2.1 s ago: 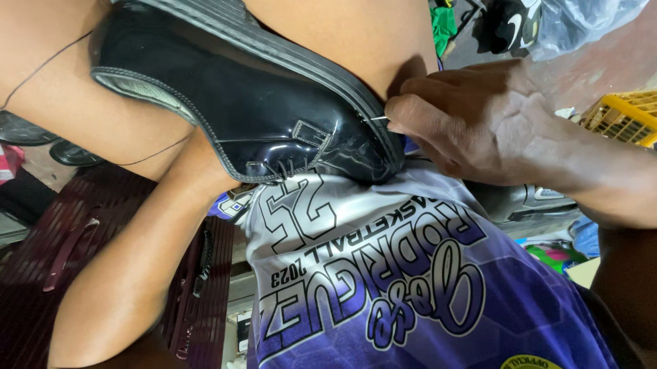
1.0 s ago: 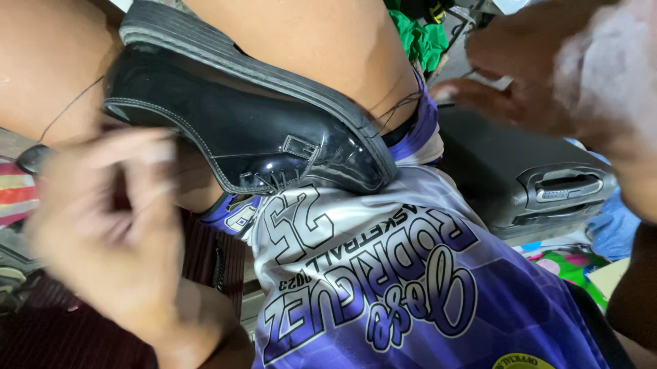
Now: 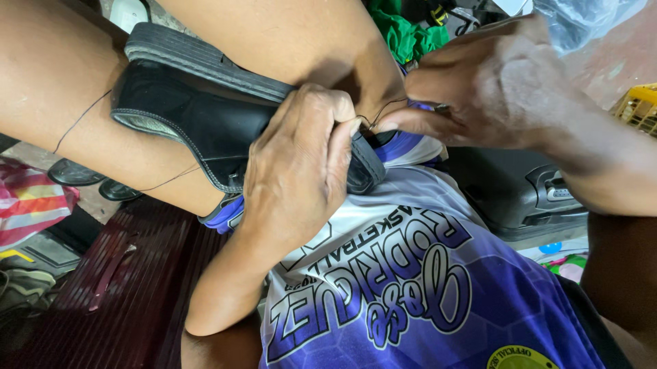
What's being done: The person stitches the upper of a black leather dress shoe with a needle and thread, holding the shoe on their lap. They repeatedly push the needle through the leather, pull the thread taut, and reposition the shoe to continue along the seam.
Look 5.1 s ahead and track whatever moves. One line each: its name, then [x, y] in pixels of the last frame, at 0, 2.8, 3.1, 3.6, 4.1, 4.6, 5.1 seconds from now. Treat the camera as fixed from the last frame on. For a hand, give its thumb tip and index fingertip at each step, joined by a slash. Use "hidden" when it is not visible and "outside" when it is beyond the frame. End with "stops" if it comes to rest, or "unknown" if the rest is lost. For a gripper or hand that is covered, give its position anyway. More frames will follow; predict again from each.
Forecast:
black leather dress shoe: [241, 121] hidden [219, 94] [248, 106] [261, 93] [260, 101] [257, 99]
wooden-handled stitching awl: [436, 107] hidden hidden [388, 126] [385, 115] [380, 120] [375, 121]
black thread: [382, 109] hidden [330, 55] [367, 51] [113, 89] [130, 94] [114, 97]
left hand: [354, 121]/[340, 119] [361, 134]/[262, 19] [360, 141]/outside [200, 178]/[181, 170] [211, 161]/[206, 165] [46, 200]/[38, 220] [249, 161]/[250, 148]

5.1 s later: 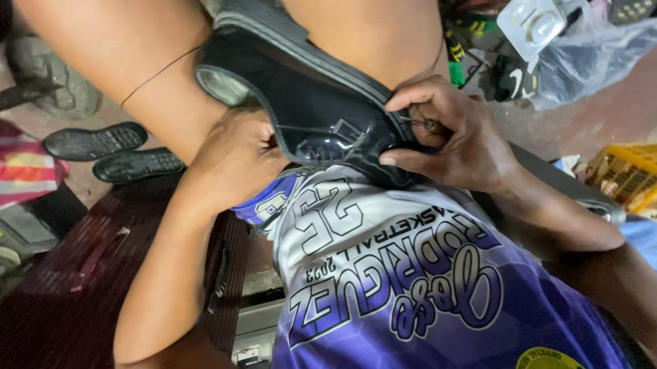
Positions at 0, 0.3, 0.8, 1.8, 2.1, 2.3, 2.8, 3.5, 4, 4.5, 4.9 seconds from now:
black leather dress shoe: [308, 94] [310, 105] [308, 106] [314, 103] [311, 102] [311, 101] [312, 104] [313, 109] [306, 110] [293, 105] [295, 110]
wooden-handled stitching awl: [429, 125] [473, 142] [468, 124] [433, 127] [423, 128] [418, 128] [408, 126] [411, 133] [402, 133] [389, 132] [391, 137]
black thread: [159, 74] [423, 101] [415, 119] [414, 46] [155, 86] stops
left hand: [295, 149]/[296, 138] [310, 138]/[310, 122] [308, 157]/[311, 125] [293, 168]/[313, 133] [321, 163]/[338, 136] [325, 161]/[338, 133] [339, 166]/[346, 137] [335, 181]/[339, 153] [376, 166]/[354, 151] [367, 158]/[345, 144] [345, 178]/[332, 150]
right hand: [389, 157]/[396, 99] [436, 179]/[435, 92] [428, 129]/[436, 129] [449, 60]/[423, 21] [459, 99]/[442, 82] [447, 138]/[421, 117] [455, 153]/[423, 123] [445, 139]/[425, 128] [435, 127]/[422, 126] [416, 125]/[410, 120] [414, 139]/[414, 123]

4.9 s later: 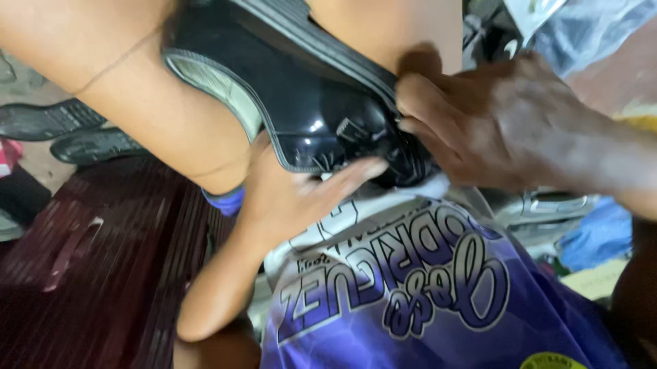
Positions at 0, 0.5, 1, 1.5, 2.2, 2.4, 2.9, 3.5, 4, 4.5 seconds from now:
black leather dress shoe: [300, 90] [306, 86] [306, 86] [306, 74] [302, 80] [304, 74] [304, 80] [331, 75] [321, 74] [314, 74]
wooden-handled stitching awl: [402, 120] [454, 97] [418, 98] [417, 104] [420, 99] [428, 95] [560, 47] [529, 77] [539, 57] [508, 55]
black thread: [118, 62] [118, 62] [108, 41] [111, 47] [116, 40] [113, 41] [440, 84] [465, 94] [465, 98] [445, 98]
left hand: [356, 169]/[344, 138] [216, 175]/[202, 158] [216, 135]/[233, 146] [328, 122]/[323, 103] [332, 124]/[332, 112] [335, 126]/[328, 114] [303, 125]/[306, 98] [469, 109]/[477, 84] [451, 109]/[456, 86] [446, 103]/[446, 85]
right hand: [429, 124]/[429, 105] [479, 53]/[458, 44] [436, 107]/[448, 78] [430, 101]/[450, 98] [426, 123]/[444, 73] [435, 116]/[465, 78] [473, 92]/[547, 53] [477, 105]/[562, 80] [479, 112]/[495, 73] [480, 85]/[475, 92]

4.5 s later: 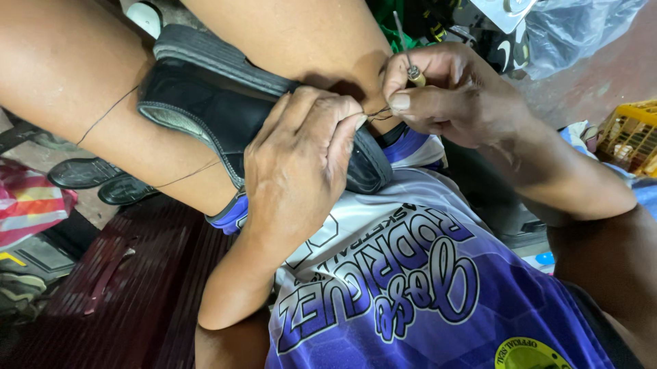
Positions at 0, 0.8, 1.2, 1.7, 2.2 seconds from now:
wooden-handled stitching awl: [414, 72] [404, 72] [410, 124] [384, 111] [393, 100]
black thread: [378, 114] [375, 113] [366, 126] [334, 114] [339, 107]
left hand: [360, 119]/[351, 105] [354, 121]/[348, 112] [326, 117]/[324, 101] [315, 97]/[303, 88] [301, 93]/[289, 74]
right hand: [396, 100]/[397, 106] [397, 102]/[401, 112] [385, 148]/[395, 136] [351, 128]/[355, 116] [356, 112]/[359, 110]

